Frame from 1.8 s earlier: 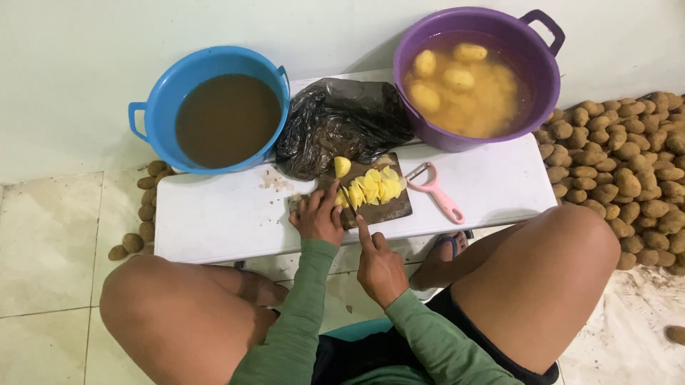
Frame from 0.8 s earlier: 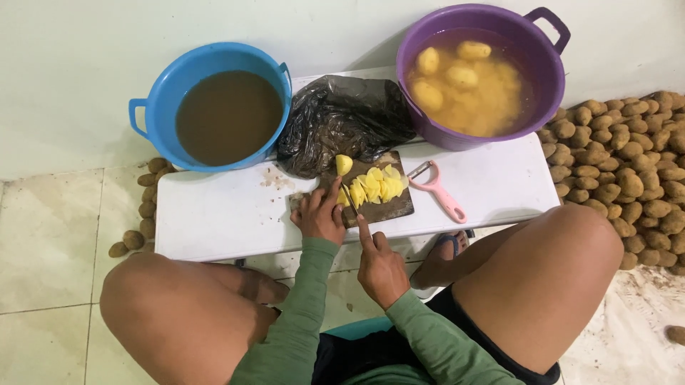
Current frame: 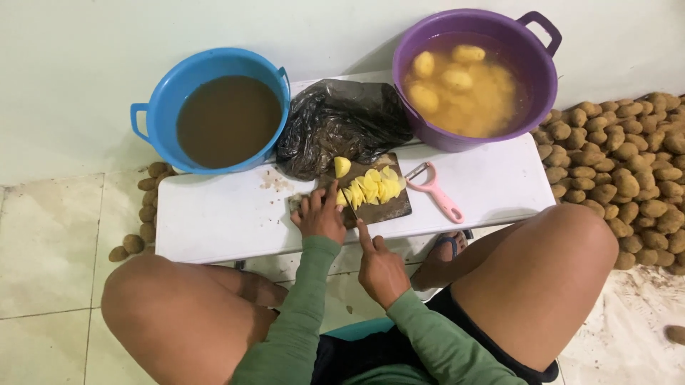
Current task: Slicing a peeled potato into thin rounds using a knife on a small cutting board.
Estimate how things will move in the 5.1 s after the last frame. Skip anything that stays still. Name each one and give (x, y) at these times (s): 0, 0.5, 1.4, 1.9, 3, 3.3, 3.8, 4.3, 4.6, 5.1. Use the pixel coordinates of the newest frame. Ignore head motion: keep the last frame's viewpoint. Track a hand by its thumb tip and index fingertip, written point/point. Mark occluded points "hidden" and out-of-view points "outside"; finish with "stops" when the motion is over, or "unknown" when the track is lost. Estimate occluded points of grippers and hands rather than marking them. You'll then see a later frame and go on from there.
small kitchen knife: (352, 209) (354, 208) (350, 205) (356, 207) (351, 203) (352, 204) (372, 207) (355, 203) stops
right hand: (370, 254)/(361, 220) (370, 252)/(363, 217) (365, 246)/(355, 214) (373, 254)/(366, 219) (366, 246)/(357, 214) (367, 244)/(358, 211) (386, 250)/(382, 214) (373, 246)/(365, 212) (369, 245)/(362, 213) (368, 247)/(360, 214)

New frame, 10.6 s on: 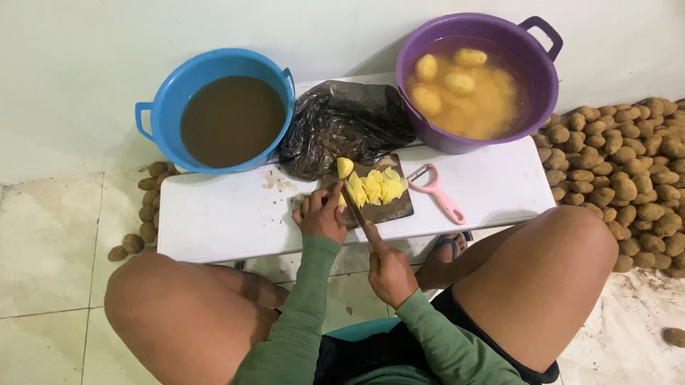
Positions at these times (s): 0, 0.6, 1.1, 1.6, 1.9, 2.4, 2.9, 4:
right hand: (376, 253)/(369, 219) (378, 254)/(364, 223) (367, 249)/(359, 216) (364, 248)/(356, 216) (360, 245)/(353, 214) (371, 255)/(361, 222) (369, 247)/(359, 215) (364, 250)/(356, 218)

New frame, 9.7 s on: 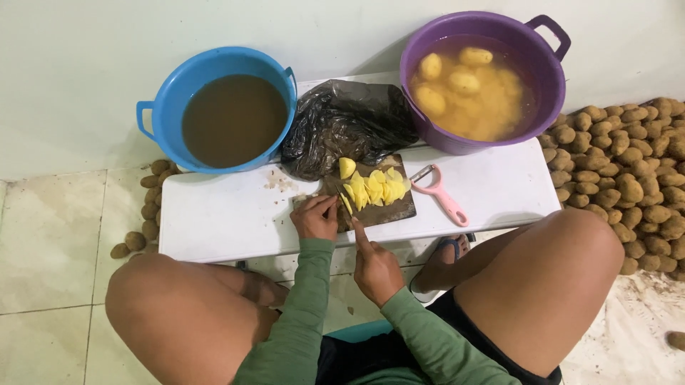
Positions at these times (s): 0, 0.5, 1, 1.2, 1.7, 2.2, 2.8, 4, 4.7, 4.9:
small kitchen knife: (350, 211) (350, 208) (348, 211) (347, 210) (351, 214) (367, 215) (384, 217) (360, 218) (351, 206) (352, 208)
peeled potato piece: (347, 167) (347, 167) (347, 167) (347, 167) (347, 167) (347, 167) (347, 169) (326, 188) (336, 199) (337, 199)
left hand: (334, 202)/(336, 196) (335, 201)/(337, 195) (333, 201)/(334, 193) (334, 202)/(334, 195) (336, 200)/(336, 192) (347, 203)/(347, 193) (375, 196)/(349, 168) (327, 197)/(327, 178) (338, 208)/(334, 192) (337, 208)/(334, 191)
right hand: (363, 250)/(355, 216) (363, 246)/(356, 215) (362, 251)/(356, 218) (359, 251)/(352, 217) (365, 256)/(358, 221) (379, 243)/(370, 213) (399, 255)/(389, 231) (378, 254)/(371, 225) (370, 246)/(361, 216) (370, 250)/(360, 217)

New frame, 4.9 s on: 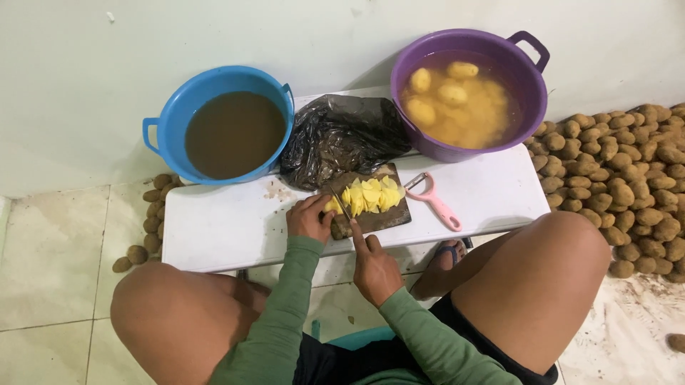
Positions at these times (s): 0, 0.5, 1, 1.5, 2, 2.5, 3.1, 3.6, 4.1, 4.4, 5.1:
left hand: (333, 213)/(330, 197) (335, 212)/(331, 194) (334, 211)/(330, 188) (332, 210)/(333, 183) (335, 211)/(337, 180) (338, 212)/(337, 182) (335, 208)/(332, 183) (334, 208)/(328, 183) (334, 208)/(334, 179) (334, 213)/(334, 179) (340, 209)/(335, 187)

